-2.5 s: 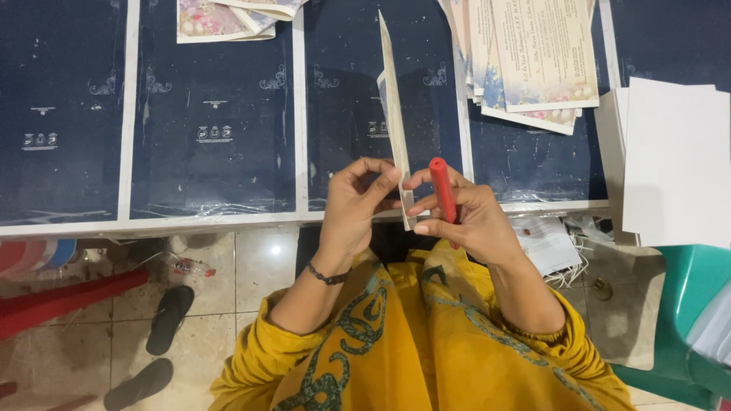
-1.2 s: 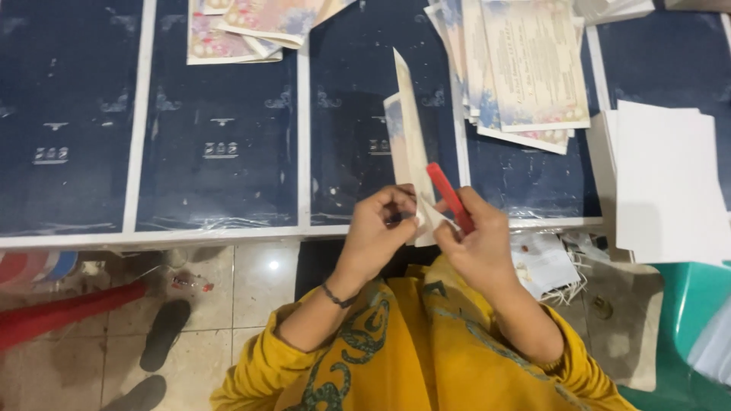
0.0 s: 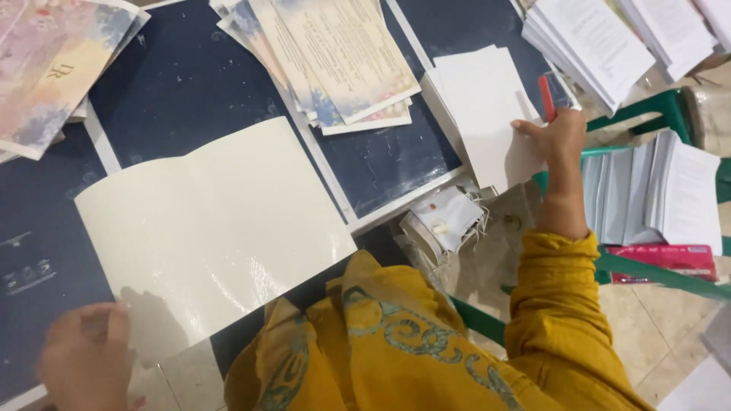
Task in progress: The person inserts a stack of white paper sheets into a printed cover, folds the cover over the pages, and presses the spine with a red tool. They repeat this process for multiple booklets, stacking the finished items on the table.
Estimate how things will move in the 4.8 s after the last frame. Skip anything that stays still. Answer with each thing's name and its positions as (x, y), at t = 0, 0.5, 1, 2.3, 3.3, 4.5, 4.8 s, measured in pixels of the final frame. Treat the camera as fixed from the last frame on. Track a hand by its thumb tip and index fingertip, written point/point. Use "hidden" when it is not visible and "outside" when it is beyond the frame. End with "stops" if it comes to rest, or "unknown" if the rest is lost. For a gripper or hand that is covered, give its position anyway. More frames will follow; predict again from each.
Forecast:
red stick tool: (548, 103) (550, 83) (483, 178) (334, 171) (333, 180) (314, 160) (241, 219)
floral printed cover: (215, 234) (213, 233) (201, 235) (210, 228) (245, 205) (249, 206) (250, 212)
white paper insert: (491, 116) (494, 113) (410, 129) (254, 207) hidden hidden hidden
left hand: (112, 311)/(110, 314) (127, 301)/(126, 307) (207, 277)/(206, 262) (247, 276)/(238, 260) (298, 238)/(273, 200) (347, 274)/(333, 232) (350, 298)/(346, 255)
right hand: (512, 119)/(551, 131) (517, 108)/(542, 107) (473, 175)/(454, 139) (322, 203)/(335, 189) (315, 205)/(316, 175) (317, 177)/(301, 160) (204, 201)/(205, 216)

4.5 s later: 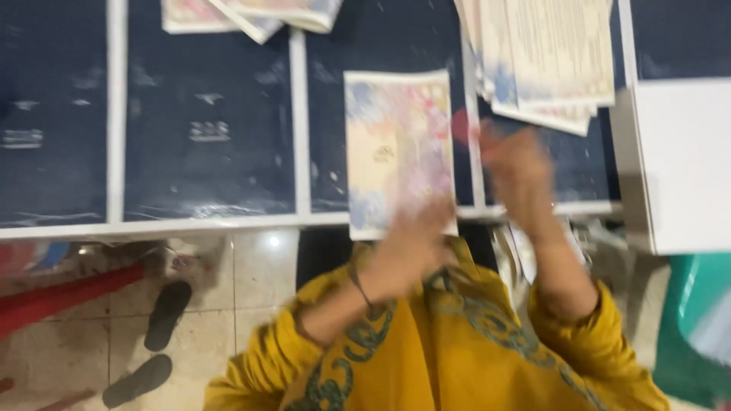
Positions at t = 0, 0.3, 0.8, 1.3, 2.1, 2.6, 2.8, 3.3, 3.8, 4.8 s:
red stick tool: (480, 135) (384, 163) (463, 169) (518, 119) (549, 122) (548, 165) (507, 190) (477, 206) (480, 173) outside
floral printed cover: (400, 154) (397, 160) (397, 161) (439, 128) (561, 47) stops
floral printed cover: hidden outside outside outside outside (406, 31) (436, 125) (418, 147) (415, 146) (342, 160)
left hand: (454, 257)/(459, 211) (440, 280)/(456, 239) (384, 259)/(378, 216) (394, 244)/(379, 196) outside (346, 59)/(356, 41) (377, 155)/(367, 132) (446, 217)/(430, 216) (346, 183)/(346, 174) (251, 193)/(246, 190)
right hand: (474, 153)/(467, 131) (365, 133)/(353, 147) (432, 156)/(431, 157) (478, 149)/(500, 155) (542, 139)/(544, 132) (519, 170)/(513, 151) (478, 196)/(476, 186) (445, 209)/(447, 194) (467, 199)/(480, 172) (709, 173)/outside

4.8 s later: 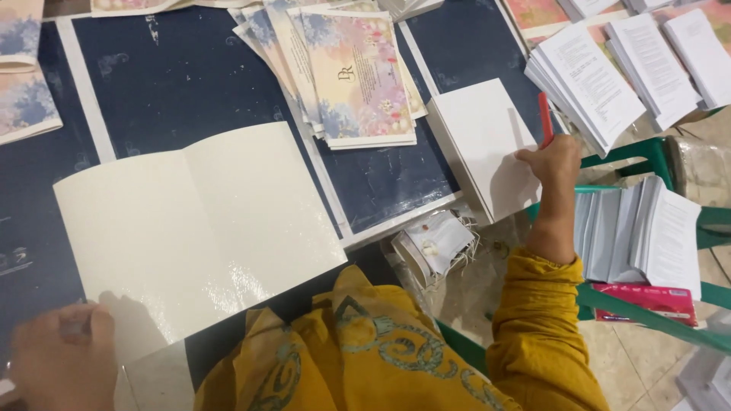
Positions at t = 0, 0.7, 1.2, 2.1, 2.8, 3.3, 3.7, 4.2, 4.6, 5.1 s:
red stick tool: (547, 126) (413, 178) (343, 198) (330, 196) (333, 213) (326, 218) (248, 272) (278, 263) (344, 198) (437, 78)
floral printed cover: (203, 237) (159, 260) (191, 236) (207, 234) (255, 209) (259, 211) (248, 215) (248, 216) (255, 219) (348, 93)
white paper insert: (491, 148) (330, 175) (257, 210) (266, 212) hidden hidden hidden hidden hidden hidden
left hand: (96, 314)/(90, 312) (233, 284)/(228, 258) (239, 284)/(232, 265) (249, 352)/(264, 328) (296, 251)/(278, 216) (305, 267)/(286, 226) (329, 309)/(331, 288) (278, 306)/(257, 285) (264, 298)/(236, 278) (149, 160)/(104, 127)
right hand: (514, 151)/(541, 155) (373, 192)/(388, 188) (314, 213)/(327, 209) (317, 222)/(333, 210) (322, 249)/(325, 207) (327, 234)/(330, 220) (222, 220)/(223, 210) (249, 285)/(257, 270) (326, 203)/(339, 207) (412, 81)/(423, 81)

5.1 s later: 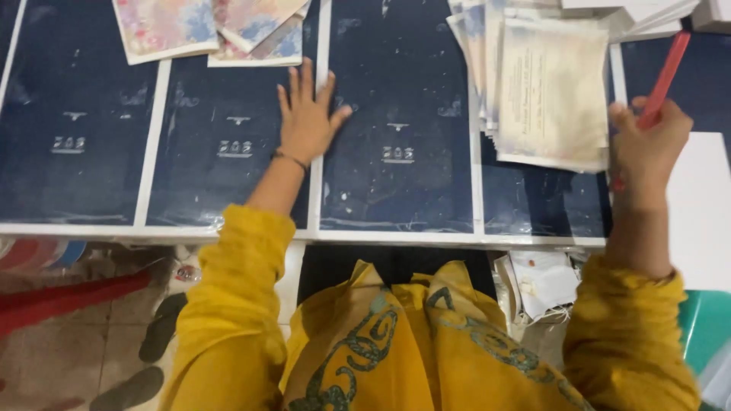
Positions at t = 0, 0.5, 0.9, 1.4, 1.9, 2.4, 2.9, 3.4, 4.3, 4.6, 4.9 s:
red stick tool: (651, 108) (537, 176) (536, 201) (490, 206) (505, 204) (503, 226) (466, 241) (453, 233) stops
floral printed cover: (258, 43) (245, 44) (288, 45) (382, 84) (456, 171) (423, 195) (391, 203) (368, 208) stops
left hand: (350, 105)/(330, 70) (322, 55)/(287, 40) (278, 79)/(287, 62) (293, 76)/(288, 64) (374, 193)/(369, 185) (398, 152)/(399, 154) (423, 208)/(423, 209) (417, 219)/(414, 228) (421, 236)/(414, 240) stops
right hand: (617, 104)/(630, 107) (533, 187)/(533, 172) (518, 212)/(519, 206) (466, 207)/(459, 204) (490, 198)/(475, 194) (478, 228)/(481, 225) (432, 260)/(463, 220) (424, 244)/(426, 229) (415, 253)/(422, 246) (416, 251)/(421, 245) (419, 246)/(419, 240)

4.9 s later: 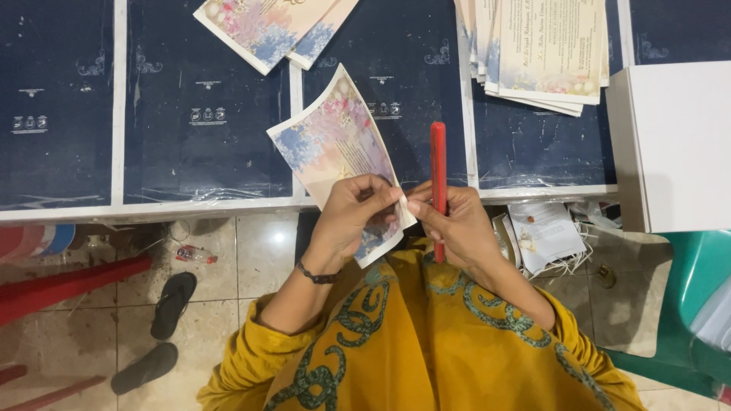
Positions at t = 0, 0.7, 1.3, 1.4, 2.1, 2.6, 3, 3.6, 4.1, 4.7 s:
red stick tool: (439, 192) (471, 159) outside outside (614, 171) (497, 154) (486, 138) (473, 146) (475, 141) (470, 129)
floral printed cover: (342, 163) (364, 141) (341, 149) (344, 146) (346, 137) (347, 136) (355, 138) (356, 137) (398, 125) (397, 122)
white paper insert: (685, 147) (685, 147) (676, 147) (680, 142) (521, 115) (404, 128) (409, 130) (411, 135) hidden hidden
left hand: (402, 191)/(395, 197) (263, 203)/(257, 202) (236, 181)/(234, 185) (247, 178)/(241, 177) (350, 186)/(350, 165) (365, 200)/(364, 178) (361, 203)/(366, 181) (337, 254)/(344, 229) (413, 179)/(410, 148) (425, 211)/(427, 169)
right hand: (406, 203)/(405, 196) (465, 191)/(472, 168) (711, 165)/outside (711, 165)/outside (566, 160)/(598, 145) (458, 162)/(472, 153) (453, 171)/(473, 161) (449, 172)/(467, 166) (448, 165)/(456, 149) (471, 157)/(470, 138)

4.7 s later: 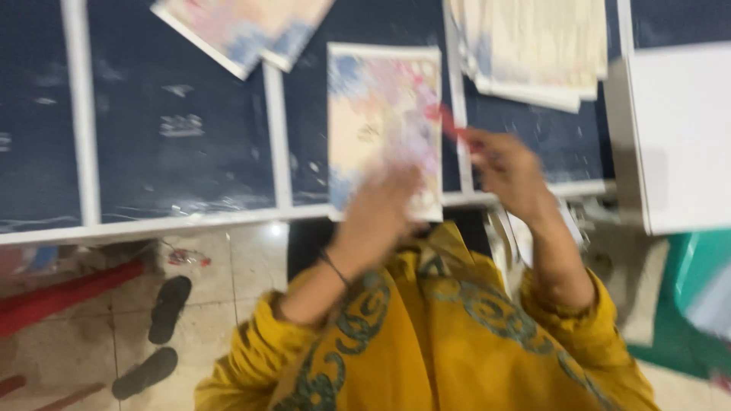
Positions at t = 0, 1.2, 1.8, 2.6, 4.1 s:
red stick tool: (463, 132) (462, 127) (608, 36) (518, 141) (477, 140)
floral printed cover: (385, 131) (391, 135) (540, 13) (547, 16) (547, 16)
floral printed cover: (297, 34) (297, 34) outside outside (370, 135)
left hand: (418, 219)/(419, 175) (368, 222)/(349, 178) (313, 33)/(306, 1) outside (287, 165)/(280, 160)
right hand: (464, 162)/(463, 142) (436, 141)/(457, 146) (573, 72)/(589, 72) (495, 157)/(498, 143) (461, 174)/(467, 161)

